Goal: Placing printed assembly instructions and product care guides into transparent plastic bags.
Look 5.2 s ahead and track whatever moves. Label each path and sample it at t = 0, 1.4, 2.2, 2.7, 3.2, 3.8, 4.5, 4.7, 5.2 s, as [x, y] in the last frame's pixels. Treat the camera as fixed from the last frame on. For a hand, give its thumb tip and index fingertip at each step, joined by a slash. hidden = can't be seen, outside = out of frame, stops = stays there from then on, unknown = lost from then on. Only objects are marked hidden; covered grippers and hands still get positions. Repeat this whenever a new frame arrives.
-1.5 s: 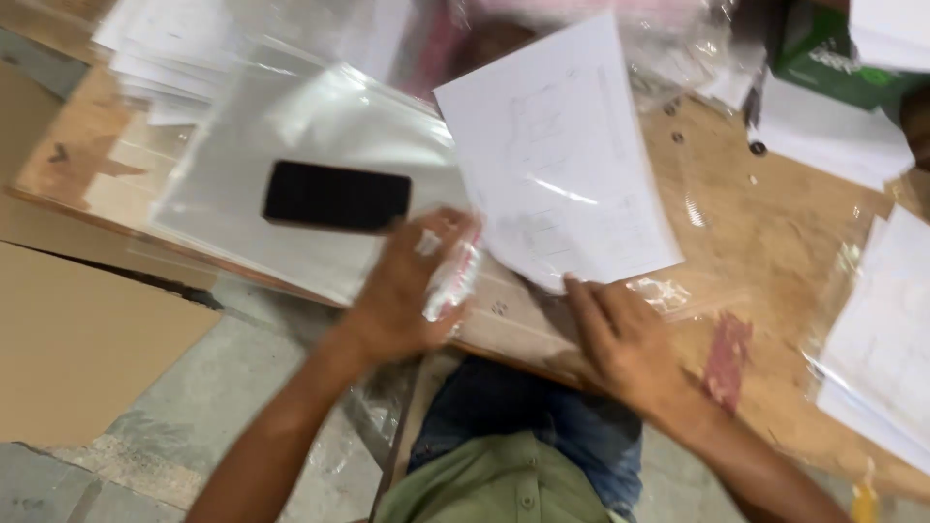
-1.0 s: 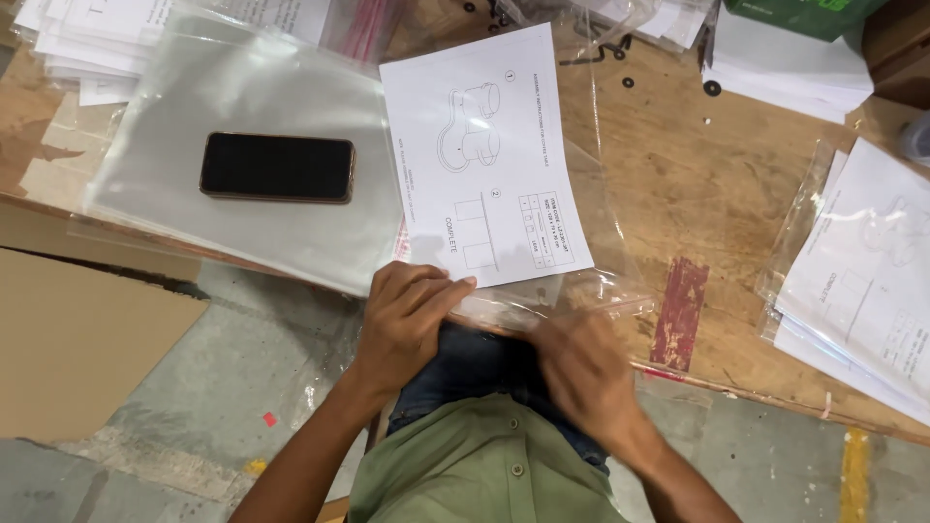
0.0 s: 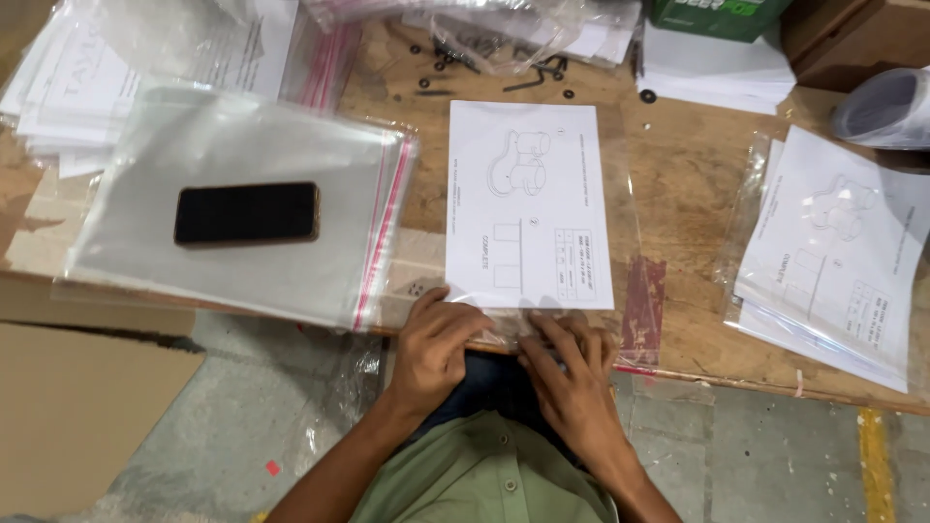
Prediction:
clear plastic bag with instruction sheet: [535, 215] [513, 192] [514, 187] [523, 194] [512, 188] [520, 197] [507, 207] stops
left hand: [465, 336]/[489, 330] [466, 344]/[417, 271] [448, 333]/[398, 254] [454, 305]/[417, 236] [442, 314]/[453, 281] [427, 335]/[454, 300] [446, 295]/[437, 263] [448, 304]/[434, 244] [435, 283]/[410, 228]
right hand: [526, 368]/[523, 338] [472, 332]/[467, 314] [471, 340]/[473, 325] [588, 321]/[592, 306] [875, 455]/[850, 436] [671, 426]/[669, 390] [593, 319]/[595, 303] [594, 324]/[595, 307] [594, 314]/[607, 311]

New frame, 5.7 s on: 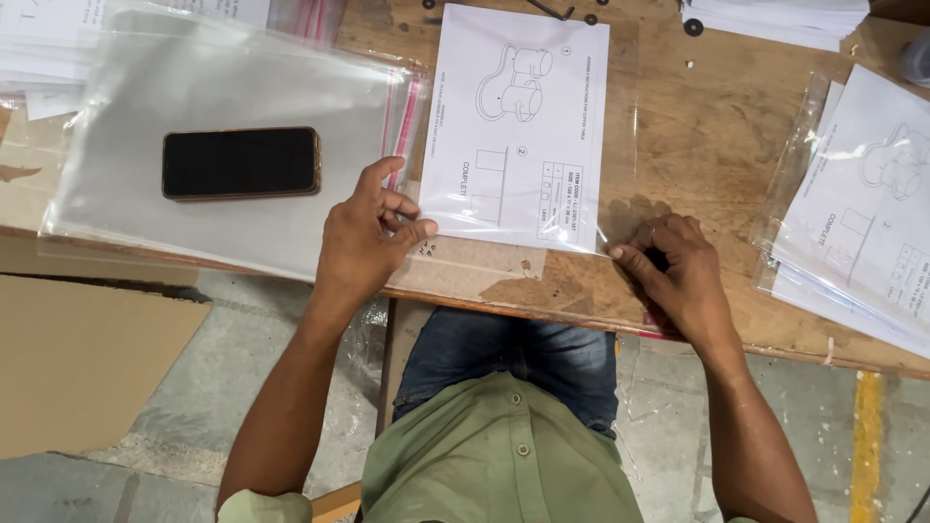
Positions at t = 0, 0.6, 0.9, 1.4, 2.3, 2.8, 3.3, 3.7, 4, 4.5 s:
clear plastic bag with instruction sheet: [523, 131] [524, 131] [522, 128] [520, 131] [528, 132] [529, 130] [525, 131] [521, 120] [515, 126] [570, 130]
left hand: [435, 225]/[400, 159] [424, 217]/[421, 199] [441, 198]/[424, 197] [424, 200]/[430, 184] [441, 207]/[418, 187] [441, 202]/[423, 195] [429, 211]/[439, 174] [517, 278]/[489, 194] [503, 269]/[465, 186] [472, 225]/[497, 187]
right hand: [615, 254]/[633, 256] [616, 252]/[633, 254] [614, 253]/[631, 255] [612, 254]/[628, 256] [618, 251]/[638, 253] [612, 250]/[638, 254] [623, 242]/[658, 213] [576, 254]/[605, 196] [577, 246]/[589, 196] [598, 211]/[611, 167]

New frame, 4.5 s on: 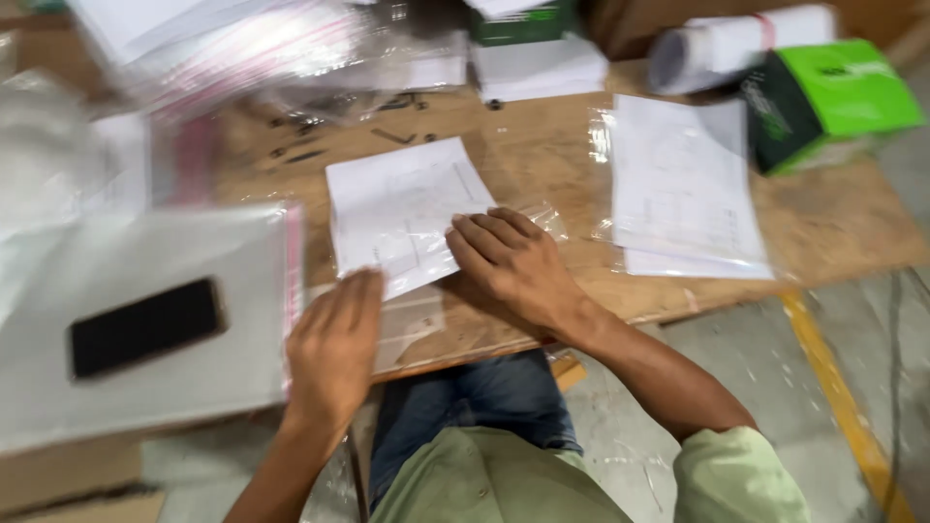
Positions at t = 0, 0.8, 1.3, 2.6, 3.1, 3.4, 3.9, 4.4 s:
clear plastic bag with instruction sheet: [417, 215] [699, 181] [671, 193] stops
clear plastic bag with instruction sheet: hidden hidden hidden [363, 228] [410, 262] [392, 239] [387, 222] [386, 229]
left hand: [367, 311]/[376, 274] [386, 331]/[401, 302] [372, 333]/[372, 312] [389, 351]/[352, 307] [418, 388]/[406, 357] [403, 353]/[374, 314] [371, 358]/[362, 325] [392, 359]/[363, 321]
right hand: [470, 267]/[463, 231] [729, 276]/[716, 241] [459, 134]/[437, 106] [445, 349]/[418, 324] [459, 398]/[424, 373] [435, 355]/[412, 322] [408, 376]/[392, 355] [415, 386]/[406, 370]

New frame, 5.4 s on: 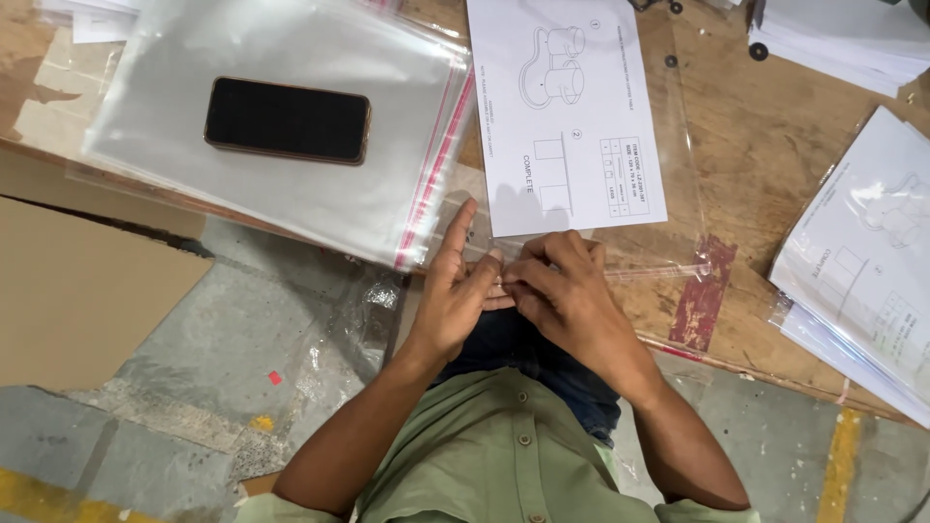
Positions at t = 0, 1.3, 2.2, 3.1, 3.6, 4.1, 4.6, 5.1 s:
clear plastic bag with instruction sheet: [574, 121] [585, 114] [567, 117] [561, 109] [561, 109] [560, 112] [561, 111] [556, 106]
left hand: [495, 254]/[470, 201] [508, 289]/[516, 240] [481, 242]/[481, 234] [486, 214]/[458, 163] [486, 212]/[461, 198] [479, 214]/[453, 170] [559, 244]/[568, 185] [542, 231]/[507, 155]
right hand: [514, 299]/[507, 274] [667, 497]/[649, 476] [670, 275]/[708, 206] [661, 226]/[665, 217] [670, 218]/[678, 224] [669, 218]/[703, 218] [606, 224]/[610, 188] [623, 221]/[637, 159]

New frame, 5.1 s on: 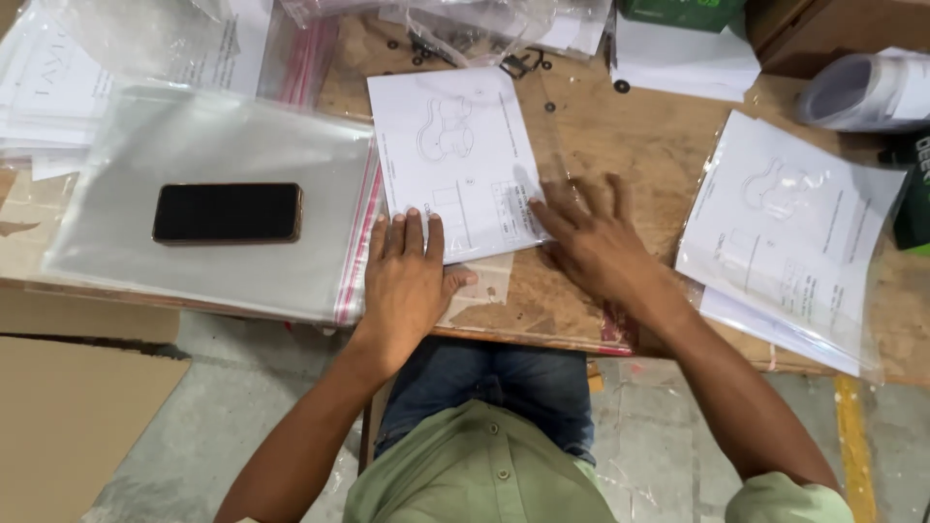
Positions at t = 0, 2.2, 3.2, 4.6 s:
clear plastic bag with instruction sheet: [465, 164] [786, 211] stops
left hand: [474, 272]/[429, 213] outside unknown
right hand: [546, 249]/[542, 194] [751, 345]/[767, 298] [741, 347]/[750, 304] [738, 329]/[749, 290]

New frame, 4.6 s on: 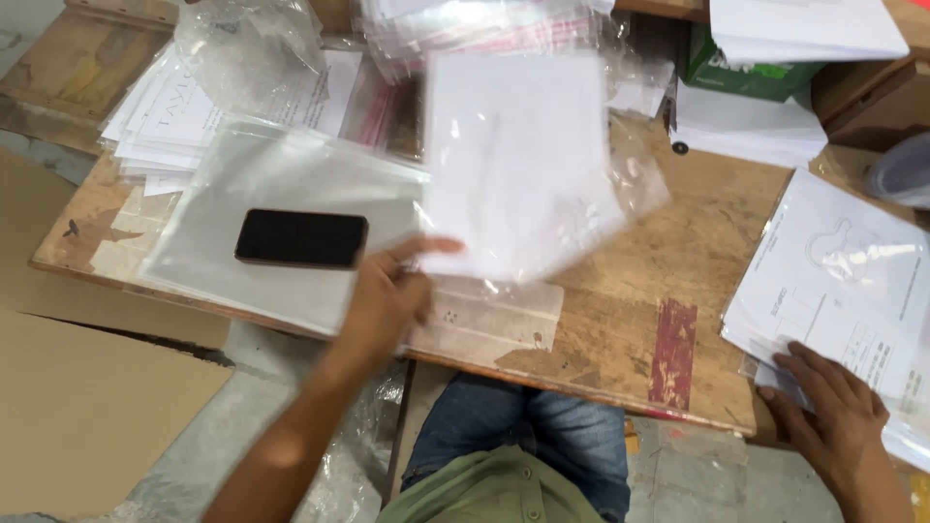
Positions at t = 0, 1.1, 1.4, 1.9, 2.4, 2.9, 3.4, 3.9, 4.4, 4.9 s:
clear plastic bag with instruction sheet: [526, 166] [562, 254] [558, 252] [551, 250] [552, 251] [553, 252] [551, 253] [558, 255] [566, 251] [558, 253]
left hand: [425, 287]/[454, 245] [479, 385]/[458, 319] [479, 383]/[463, 327] [484, 406]/[449, 324] [484, 406]/[446, 322] [474, 369]/[447, 331] [470, 380]/[456, 346] [487, 358]/[435, 305] [467, 370]/[473, 333] [485, 359]/[490, 346]
right hand: [770, 396]/[782, 357] [506, 382]/[504, 367] [509, 390]/[506, 370] [494, 395]/[492, 371] [504, 400]/[499, 383] [510, 398]/[501, 381] [492, 402]/[495, 380] [585, 411]/[590, 388] unknown

